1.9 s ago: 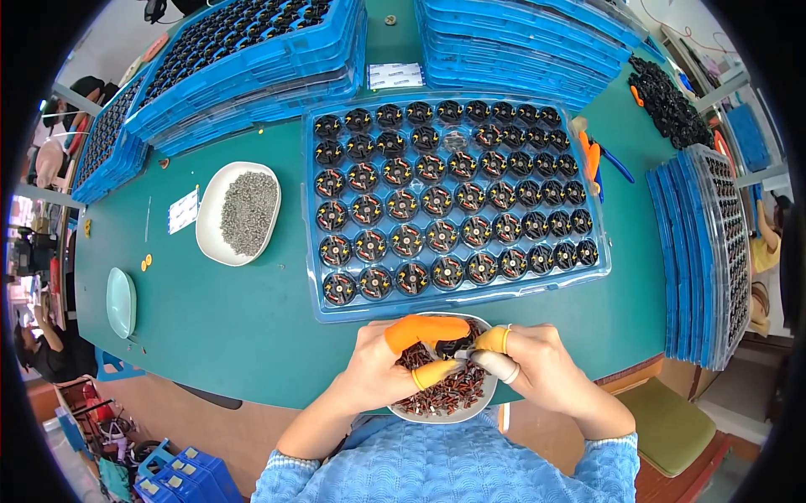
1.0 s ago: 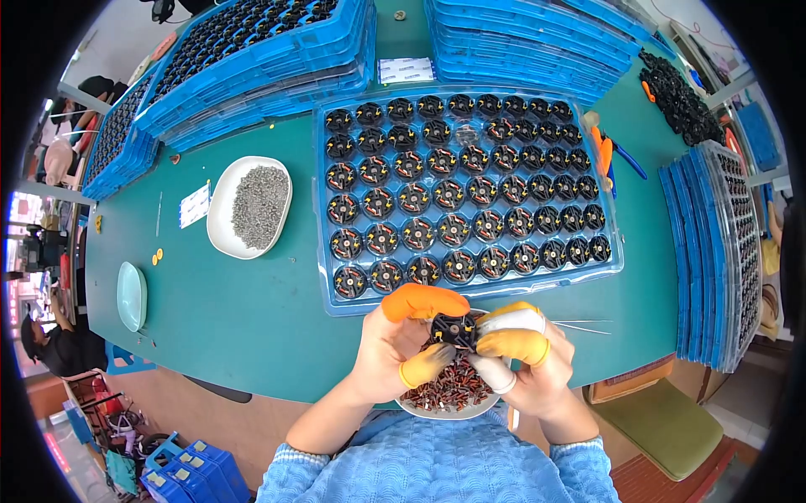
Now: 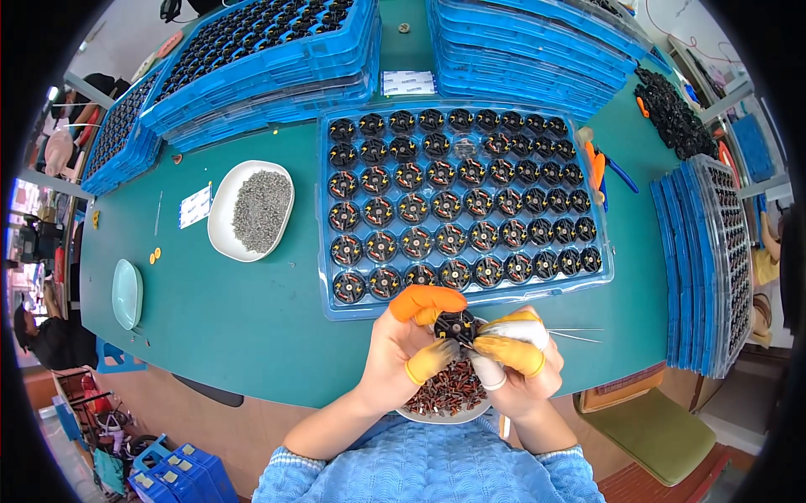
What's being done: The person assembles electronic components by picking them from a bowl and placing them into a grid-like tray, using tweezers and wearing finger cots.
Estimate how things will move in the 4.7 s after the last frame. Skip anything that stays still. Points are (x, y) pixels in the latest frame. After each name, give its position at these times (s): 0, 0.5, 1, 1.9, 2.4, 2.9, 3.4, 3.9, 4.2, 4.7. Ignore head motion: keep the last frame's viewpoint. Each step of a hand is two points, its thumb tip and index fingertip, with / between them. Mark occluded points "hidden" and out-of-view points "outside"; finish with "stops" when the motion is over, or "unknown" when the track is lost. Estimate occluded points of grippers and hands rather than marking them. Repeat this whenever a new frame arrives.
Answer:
black round motor end cap: (456, 328) (461, 335) (402, 325) (416, 346) (432, 354) (442, 357) (440, 353) (438, 347) (439, 358) (452, 349)
left hand: (457, 350)/(455, 300) (454, 356)/(460, 303) (406, 352)/(397, 300) (408, 375)/(416, 303) (423, 388)/(434, 319) (439, 389)/(449, 327) (447, 387)/(450, 324) (449, 376)/(449, 324) (460, 390)/(457, 337) (453, 377)/(452, 330)
right hand: (468, 350)/(482, 341) (469, 364)/(471, 356) (446, 371)/(444, 359) (477, 370)/(480, 352) (479, 372)/(481, 355) (459, 380)/(459, 365) (478, 387)/(457, 368) (467, 370)/(472, 356) (455, 374)/(467, 350) (460, 369)/(480, 338)

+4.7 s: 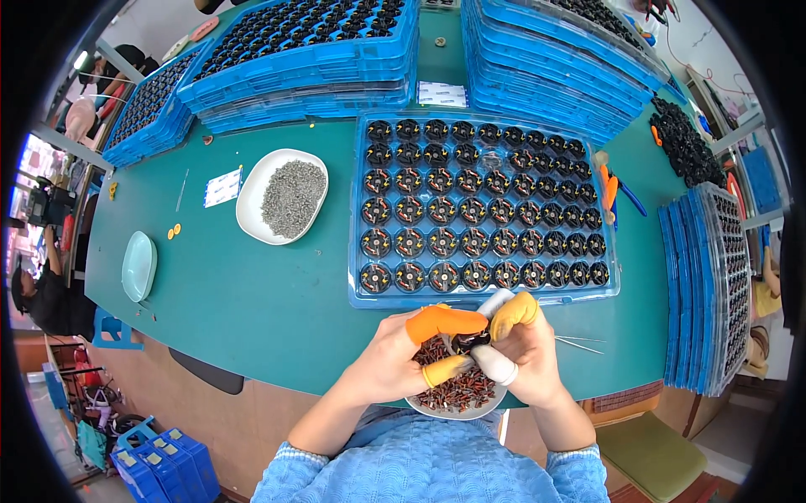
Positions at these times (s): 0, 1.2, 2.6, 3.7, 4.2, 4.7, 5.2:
black round motor end cap: (470, 341) (460, 318) (451, 245) hidden hidden (490, 153) (490, 153)
black round motor end cap: (466, 155) (466, 155) (466, 155) hidden (470, 151) (439, 301) (451, 319)
left hand: (467, 369)/(471, 322) (458, 332)/(462, 287) (463, 276)/(469, 231) (473, 160)/(450, 142) (472, 175)/(468, 143) (435, 327)/(443, 269) (444, 341)/(456, 286)
right hand: (476, 360)/(497, 332) (475, 339)/(487, 327) (464, 364)/(469, 338) (446, 375)/(452, 365) (478, 358)/(479, 350) (496, 332)/(515, 295) (500, 332)/(506, 311)

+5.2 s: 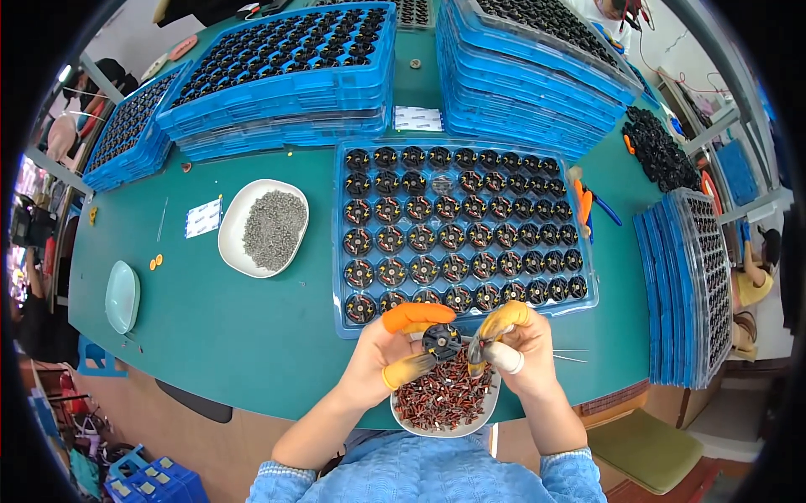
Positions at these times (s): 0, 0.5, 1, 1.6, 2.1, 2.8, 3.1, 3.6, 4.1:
black round motor end cap: (441, 341) (445, 335) (455, 342) (462, 350) (461, 342) (450, 352) (466, 352) (451, 342) (448, 339)
left hand: (435, 362)/(443, 308) (439, 355)/(450, 305) (449, 362)/(458, 314) (458, 380)/(469, 329) (457, 375)/(468, 322) (454, 362)/(465, 340) (459, 373)/(478, 334) (454, 371)/(457, 320) (453, 364)/(457, 316)
right hand: (488, 348)/(492, 328) (497, 344)/(501, 328) (501, 355)/(502, 338) (477, 371)/(479, 355) (478, 368)/(471, 355) (460, 370)/(480, 329) (473, 366)/(493, 320) (458, 373)/(475, 353) (456, 359)/(469, 353)

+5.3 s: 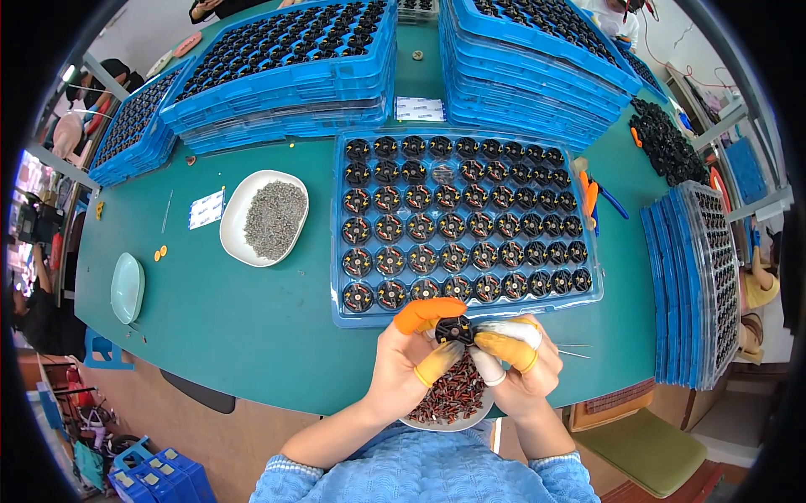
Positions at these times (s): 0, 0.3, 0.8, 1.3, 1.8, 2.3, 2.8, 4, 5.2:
black round motor end cap: (455, 332) (465, 344) (460, 344) (432, 338) (406, 344) (397, 351) (397, 342) (439, 371) (440, 367)
left hand: (458, 350)/(455, 308) (465, 362)/(469, 315) (457, 374)/(464, 318) (433, 368)/(425, 309) (405, 368)/(410, 313) (367, 356)/(393, 327) (374, 352)/(395, 318) (434, 394)/(450, 342) (456, 392)/(443, 340)
right hand: (469, 348)/(482, 337) (470, 362)/(483, 351) (471, 365)/(475, 359) (453, 389)/(450, 375) (478, 374)/(477, 359) (469, 388)/(464, 379) (448, 389)/(442, 377) (459, 395)/(459, 376) (456, 385)/(466, 367)

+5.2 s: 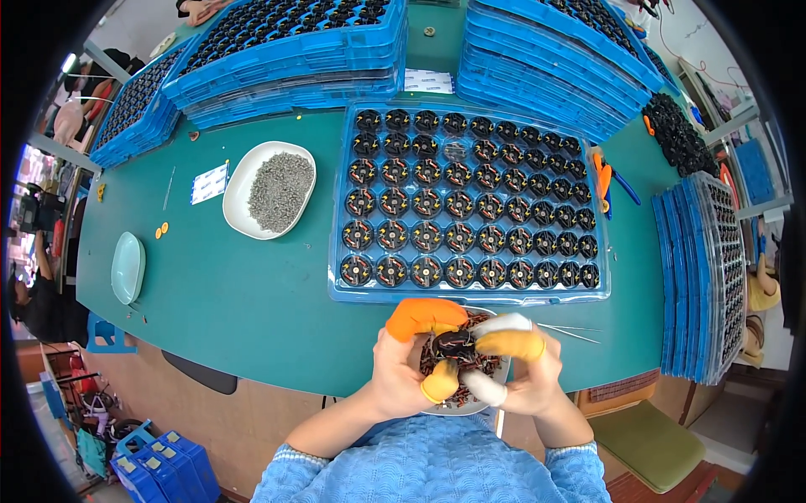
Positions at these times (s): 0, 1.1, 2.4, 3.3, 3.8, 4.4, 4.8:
black round motor end cap: (455, 346) (464, 350) (457, 328) (472, 336) (457, 325) (449, 224) (457, 145)
left hand: (470, 372)/(459, 316) (478, 370)/(470, 331) (456, 355)/(462, 306) (468, 356)/(470, 306) (452, 345)/(455, 296) (444, 249)/(456, 199) (452, 148)/(439, 120)
right hand: (469, 365)/(481, 346) (481, 369)/(494, 336) (466, 364)/(486, 344) (486, 357)/(507, 342) (471, 363)/(469, 347) (454, 379)/(448, 367) (460, 377)/(460, 365)

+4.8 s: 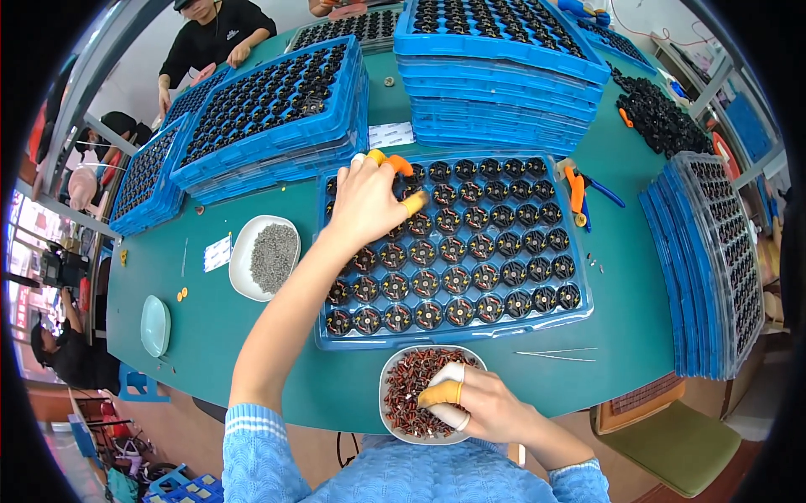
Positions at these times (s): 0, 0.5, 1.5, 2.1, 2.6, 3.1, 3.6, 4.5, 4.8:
black round motor end cap: (384, 200) (386, 195) (414, 371) (404, 373) (423, 391) (422, 389) (420, 383) (425, 390) (429, 388)
left hand: (412, 198)/(397, 175) (394, 199)/(379, 181) (417, 397)/(421, 346) (402, 395)/(406, 344) (423, 410)/(432, 363) (417, 410)/(433, 367) (435, 412)/(436, 361) (437, 408)/(432, 374) (452, 416)/(432, 369)
right hand: (433, 410)/(430, 399) (440, 407)/(435, 393) (463, 388)/(471, 370) (450, 393)/(451, 382) (446, 403)/(444, 391) (445, 408)/(440, 395) (440, 397)/(446, 385) (449, 405)/(461, 380) (445, 407)/(463, 379)

